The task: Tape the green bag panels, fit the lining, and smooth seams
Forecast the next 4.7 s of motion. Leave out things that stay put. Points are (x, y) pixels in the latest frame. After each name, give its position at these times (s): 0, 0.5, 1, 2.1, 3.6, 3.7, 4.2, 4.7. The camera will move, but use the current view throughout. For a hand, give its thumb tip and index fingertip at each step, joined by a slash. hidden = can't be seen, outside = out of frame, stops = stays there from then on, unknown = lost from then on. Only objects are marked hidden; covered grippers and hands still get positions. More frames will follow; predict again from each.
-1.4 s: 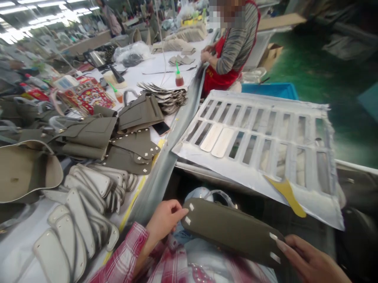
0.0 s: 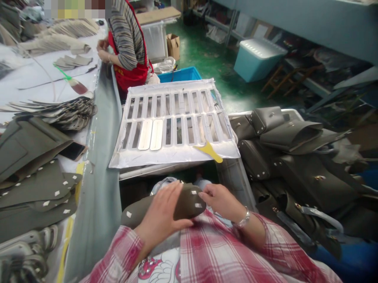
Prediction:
olive green bag with taped base: (164, 208) (165, 204) (165, 205) (166, 207) (171, 207) (163, 209) (150, 214) (150, 208)
left hand: (183, 217)/(179, 187) (199, 210)/(196, 188) (200, 209)/(197, 189) (196, 213)/(196, 183) (197, 220)/(195, 189) (191, 226)/(182, 186) (108, 224)/(111, 228) (118, 221)/(112, 226)
right hand: (201, 194)/(205, 201) (202, 193)/(206, 200) (202, 194)/(206, 200) (200, 194)/(206, 192) (199, 184)/(199, 175) (197, 191)/(194, 180) (132, 236)/(123, 209) (134, 233)/(125, 209)

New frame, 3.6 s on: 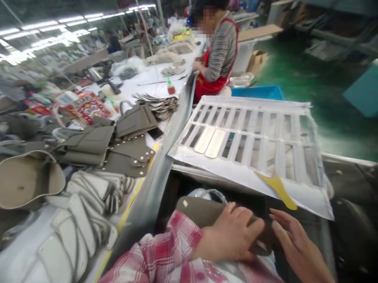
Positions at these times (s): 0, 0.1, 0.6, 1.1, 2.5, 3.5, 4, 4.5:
olive green bag with taped base: (223, 222) (216, 220) (208, 217) (209, 211) (205, 210) (200, 209) (201, 208) (204, 214)
left hand: (259, 259)/(267, 223) (258, 262)/(259, 212) (171, 203)/(169, 206) (177, 204)/(170, 205) (176, 205)/(170, 205) (176, 202)/(168, 203) (176, 203)/(172, 198) (173, 207)/(177, 195)
right hand: (268, 219)/(267, 209) (264, 225)/(258, 211) (183, 225)/(182, 197) (185, 224)/(183, 197) (178, 219)/(180, 194) (176, 217)/(179, 194) (175, 218)/(179, 193) (183, 207)/(182, 190)

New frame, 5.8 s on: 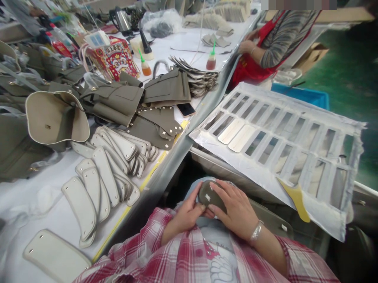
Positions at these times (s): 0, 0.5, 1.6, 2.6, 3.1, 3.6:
olive green bag with taped base: (243, 212) (244, 213) (246, 216) (246, 218) (246, 215) (249, 217)
left hand: (205, 205)/(201, 184) (204, 203)/(201, 182) (209, 194)/(212, 179) (208, 211)/(221, 184) (207, 211)/(220, 186) (229, 235)/(241, 197)
right hand: (213, 205)/(211, 186) (213, 203)/(211, 185) (223, 217)/(223, 192) (213, 209)/(219, 186) (220, 221)/(226, 191) (264, 226)/(268, 204)

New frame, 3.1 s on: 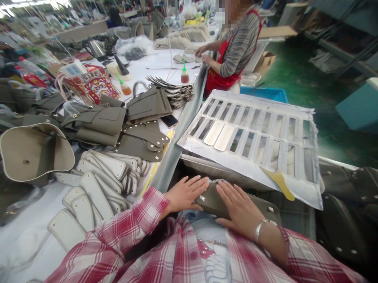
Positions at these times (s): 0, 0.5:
left hand: (203, 210)/(210, 184) (226, 227)/(229, 190)
right hand: (217, 217)/(216, 188) (254, 212)/(253, 191)

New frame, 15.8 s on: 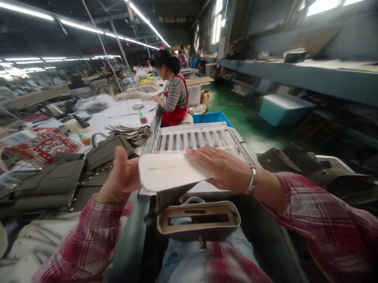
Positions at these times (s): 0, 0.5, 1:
white oblong lining insert: (176, 170) (209, 181) (197, 181)
olive green base panel: (172, 195) (199, 206) (184, 205)
right hand: (199, 173)/(187, 150) (217, 202)/(212, 179) (211, 205)/(206, 177)

